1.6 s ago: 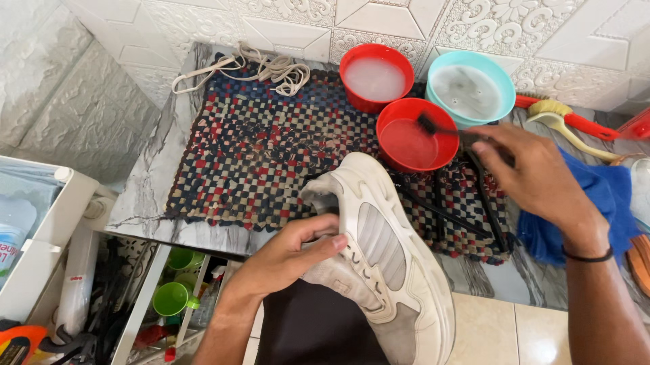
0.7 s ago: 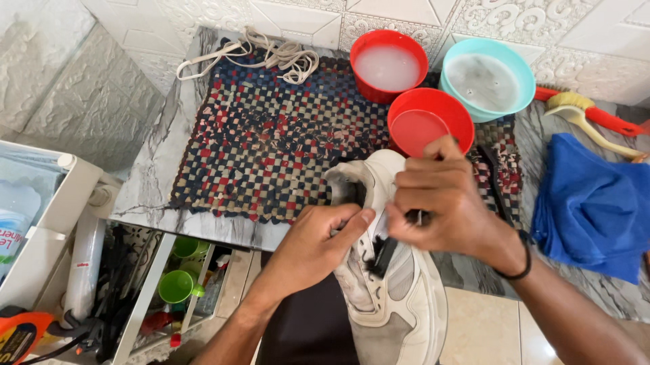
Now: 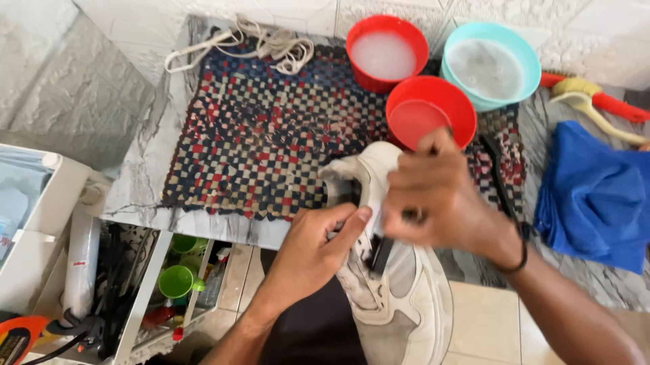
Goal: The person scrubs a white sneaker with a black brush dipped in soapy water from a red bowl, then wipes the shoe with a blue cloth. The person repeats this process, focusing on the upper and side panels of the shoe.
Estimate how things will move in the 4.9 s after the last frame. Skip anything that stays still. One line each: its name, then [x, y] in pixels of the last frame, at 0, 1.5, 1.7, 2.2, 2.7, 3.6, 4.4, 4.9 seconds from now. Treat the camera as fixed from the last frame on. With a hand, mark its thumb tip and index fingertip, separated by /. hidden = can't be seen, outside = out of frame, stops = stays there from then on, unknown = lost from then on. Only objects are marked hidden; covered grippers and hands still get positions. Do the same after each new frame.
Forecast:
white sneaker: [396, 262] [407, 255] [407, 257] [409, 257] [411, 257] [412, 258] [417, 262] [413, 252]
black brush: [407, 213] [455, 180] [454, 176] [441, 172] [417, 203] [452, 182] [440, 211] [543, 46]
left hand: [368, 217]/[333, 246] [372, 224]/[349, 254] [371, 225]/[350, 254] [372, 225]/[354, 254] [374, 224]/[352, 255] [374, 223]/[351, 254] [372, 226]/[355, 257] [370, 221]/[352, 252]
right hand: [386, 196]/[411, 223] [443, 165]/[459, 194] [447, 154]/[468, 183] [420, 163]/[420, 195] [400, 194]/[415, 214] [421, 181]/[430, 202] [404, 211]/[431, 231] [558, 60]/[536, 50]

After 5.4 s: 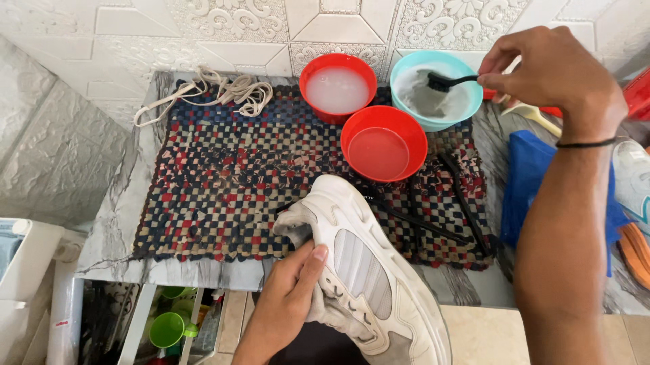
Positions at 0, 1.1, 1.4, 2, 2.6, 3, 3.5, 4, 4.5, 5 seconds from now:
white sneaker: [366, 278] [368, 281] [367, 281] [366, 283] [366, 285] [370, 285] [372, 301] [352, 306] [351, 304] [345, 304]
black brush: [473, 78] [494, 58] [383, 78] [382, 40] [416, 150] [412, 156] [436, 165] [395, 232] [385, 245] [370, 286]
left hand: [323, 254]/[310, 287] [327, 253]/[310, 285] [327, 255]/[310, 287] [326, 255]/[306, 288] [335, 249]/[302, 283] [340, 252]/[307, 287] [354, 269]/[312, 292] [330, 271]/[298, 305] [335, 268]/[301, 307] [336, 269]/[305, 309]
right hand: [487, 86]/[486, 91] [518, 30]/[521, 41] [384, 86]/[385, 84] [385, 50]/[394, 47] [421, 161]/[428, 157] [416, 168]/[423, 164] [462, 186]/[443, 170] [371, 219]/[407, 243] [367, 238]/[379, 265] [350, 267]/[375, 292]

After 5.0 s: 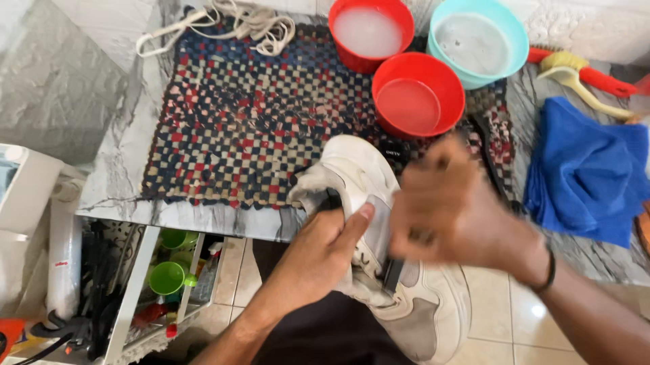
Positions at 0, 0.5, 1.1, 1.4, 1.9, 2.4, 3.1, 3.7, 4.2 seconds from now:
white sneaker: [380, 249] [377, 250] [391, 245] [391, 249] [397, 245] [398, 244] [399, 244] [365, 210] [369, 209]
black brush: [415, 229] [407, 225] [442, 202] [442, 243] [447, 210] [468, 197] [513, 155] [536, 27] [516, 29]
left hand: [372, 213]/[337, 252] [370, 212]/[344, 249] [374, 214]/[338, 250] [375, 217]/[339, 251] [375, 213]/[340, 244] [377, 212]/[338, 246] [373, 210]/[339, 242] [339, 178]/[337, 183] [351, 183]/[369, 187]
right hand: [394, 210]/[421, 236] [390, 207]/[409, 233] [438, 206]/[426, 223] [409, 233]/[443, 258] [427, 207]/[431, 212] [456, 170]/[483, 208] [503, 130]/[513, 166] [554, 40]/[543, 40] [523, 37]/[520, 35]

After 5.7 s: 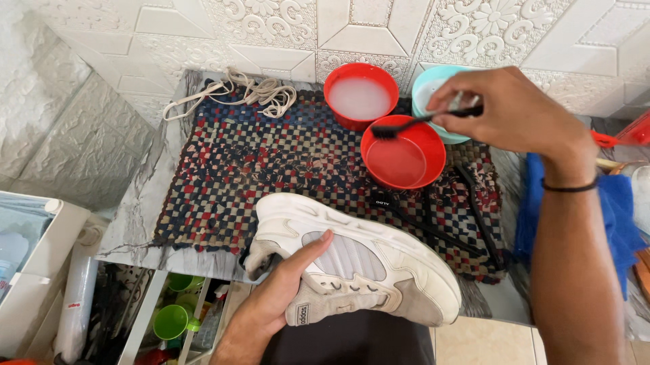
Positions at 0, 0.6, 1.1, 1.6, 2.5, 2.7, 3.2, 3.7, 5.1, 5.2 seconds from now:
black brush: [427, 119] [433, 130] [453, 144] [408, 190] [400, 179] [397, 181] [402, 182] [403, 206] [393, 239] [405, 199]
left hand: [330, 237]/[358, 242] [329, 238]/[352, 238] [331, 236]/[345, 241] [339, 231]/[358, 252] [337, 226]/[363, 241] [340, 227]/[362, 248] [341, 228]/[360, 243] [342, 228]/[358, 238] [340, 233]/[361, 244] [339, 228]/[360, 231]
right hand: [443, 129]/[434, 115] [448, 138]/[436, 132] [474, 154]/[453, 149] [377, 194]/[416, 201] [387, 170]/[408, 193] [376, 185]/[397, 211] [381, 182]/[400, 206] [377, 209]/[401, 236] [359, 241]/[395, 260] [381, 196]/[400, 227]

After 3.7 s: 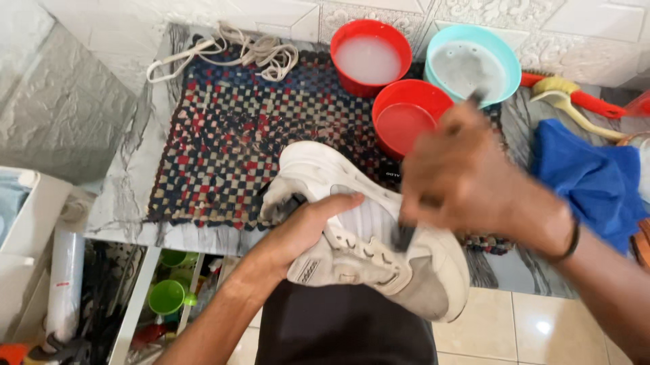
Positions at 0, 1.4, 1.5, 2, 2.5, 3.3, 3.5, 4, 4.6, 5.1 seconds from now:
white sneaker: [370, 231] [367, 236] [371, 230] [370, 226] [372, 230] [370, 233] [372, 231] [354, 250] [359, 258] [357, 249]
black brush: [435, 177] [425, 213] [438, 170] [452, 155] [429, 161] [418, 180] [478, 159] [480, 253] [445, 257] [425, 269]
left hand: [362, 202]/[377, 213] [361, 208]/[381, 219] [360, 202]/[377, 204] [362, 199]/[383, 212] [360, 203]/[382, 206] [358, 206]/[378, 207] [356, 207]/[378, 210] [313, 268]/[351, 223] [327, 280]/[353, 239] [325, 271]/[348, 232]
right hand: [406, 181]/[431, 210] [388, 215]/[426, 235] [411, 167]/[430, 200] [430, 143]/[452, 177] [402, 164]/[415, 192] [385, 191]/[402, 215] [450, 151]/[497, 172] [470, 225]/[479, 263] [438, 246]/[431, 255] [421, 254]/[422, 276]

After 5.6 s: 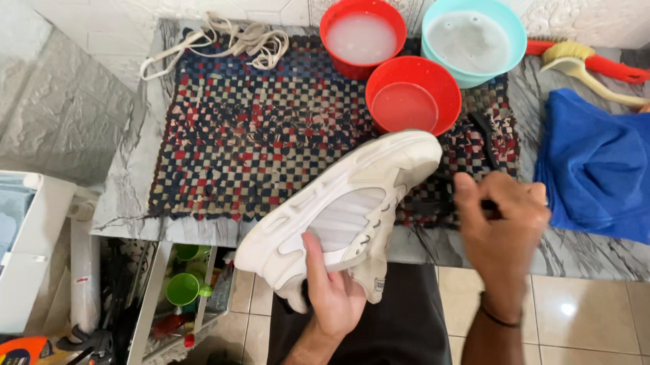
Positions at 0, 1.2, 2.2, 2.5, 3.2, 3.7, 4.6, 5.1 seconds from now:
black brush: [477, 207] outside [415, 10] [435, 23] [449, 78] [496, 84] [485, 171] [412, 224]
left hand: [303, 245]/[319, 202] [329, 232]/[331, 200] [330, 234]/[328, 200] [342, 230]/[340, 211] [369, 256]/[347, 219] [386, 258]/[376, 216] [360, 239]/[380, 211] [358, 247]/[374, 250]
right hand: [462, 181]/[479, 223] outside [421, 23]/[426, 16] [447, 32]/[450, 31] [471, 89]/[460, 78] [532, 105]/[509, 81] [490, 155]/[492, 180] [407, 197]/[418, 224]

